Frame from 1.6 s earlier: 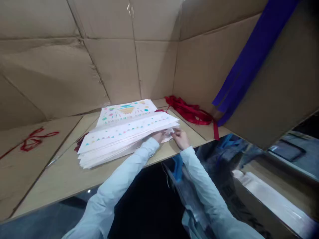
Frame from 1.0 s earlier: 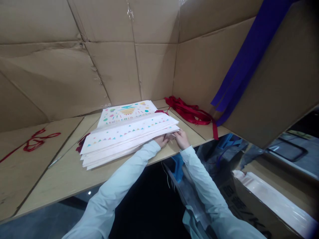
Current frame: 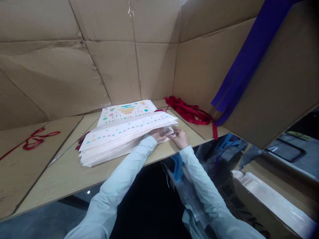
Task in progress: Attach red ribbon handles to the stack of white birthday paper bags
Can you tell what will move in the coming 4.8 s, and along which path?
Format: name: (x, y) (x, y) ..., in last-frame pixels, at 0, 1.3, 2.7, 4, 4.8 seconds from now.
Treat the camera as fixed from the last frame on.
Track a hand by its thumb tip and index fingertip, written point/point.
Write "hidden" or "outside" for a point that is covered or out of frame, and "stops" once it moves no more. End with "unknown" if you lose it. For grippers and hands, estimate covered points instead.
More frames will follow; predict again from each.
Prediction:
left hand: (166, 136)/(165, 131) (165, 132)/(165, 130) (165, 131)/(167, 125) (166, 132)/(167, 129) (171, 137)/(172, 129)

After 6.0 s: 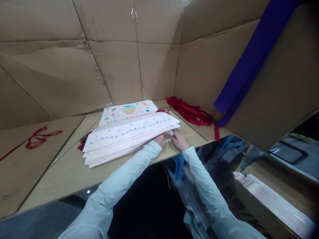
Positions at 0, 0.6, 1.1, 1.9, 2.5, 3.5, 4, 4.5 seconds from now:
left hand: (165, 136)/(168, 135) (169, 136)/(166, 127) (166, 132)/(168, 128) (166, 132)/(167, 128) (168, 135)/(170, 129) (167, 133)/(169, 127) stops
right hand: (172, 136)/(169, 133) (175, 133)/(175, 136) (179, 128)/(175, 134) (174, 133)/(176, 137) (178, 132)/(174, 131) (175, 132)/(175, 133) (175, 130)/(174, 131) (177, 129)/(174, 132)

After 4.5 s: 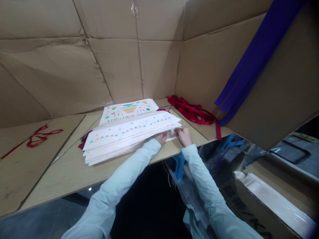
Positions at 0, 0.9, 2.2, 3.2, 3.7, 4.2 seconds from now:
left hand: (167, 132)/(168, 127) (167, 132)/(169, 127) (168, 133)/(169, 126) (167, 132)/(169, 127) (167, 131)/(169, 128) (177, 145)/(179, 143)

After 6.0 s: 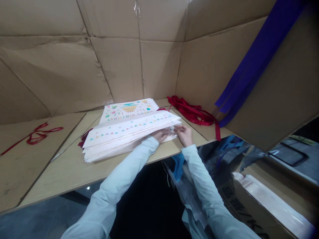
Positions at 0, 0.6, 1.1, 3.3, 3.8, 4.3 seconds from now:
left hand: (167, 135)/(170, 132) (168, 135)/(171, 129) (167, 132)/(171, 127) stops
right hand: (174, 128)/(176, 128) (175, 128)/(175, 128) (178, 127)/(176, 128) (180, 123)/(175, 129) (181, 123)/(175, 129) (179, 125)/(175, 130)

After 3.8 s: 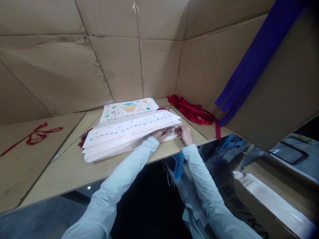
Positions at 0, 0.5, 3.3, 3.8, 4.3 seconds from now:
stack of white birthday bags: (132, 128) (132, 128) (128, 126) (126, 118) (130, 122)
left hand: (167, 132)/(170, 126) (168, 130)/(171, 126) (162, 134)/(164, 135) (120, 137)/(120, 131) (135, 144)/(136, 143)
right hand: (181, 123)/(175, 129) (179, 125)/(176, 130) (151, 126)/(154, 123) (133, 116)/(138, 120) unknown

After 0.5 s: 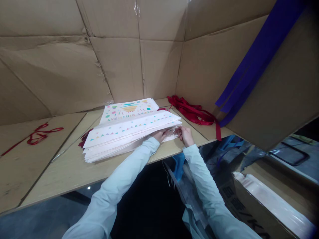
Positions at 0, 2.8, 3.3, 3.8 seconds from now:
stack of white birthday bags: (132, 128) (129, 126) (127, 118) (130, 122)
left hand: (168, 131)/(171, 126) (162, 135)/(164, 135) (120, 138)/(121, 131) (135, 144)/(136, 144)
right hand: (179, 125)/(176, 130) (152, 126)/(154, 124) (133, 117)/(138, 120) unknown

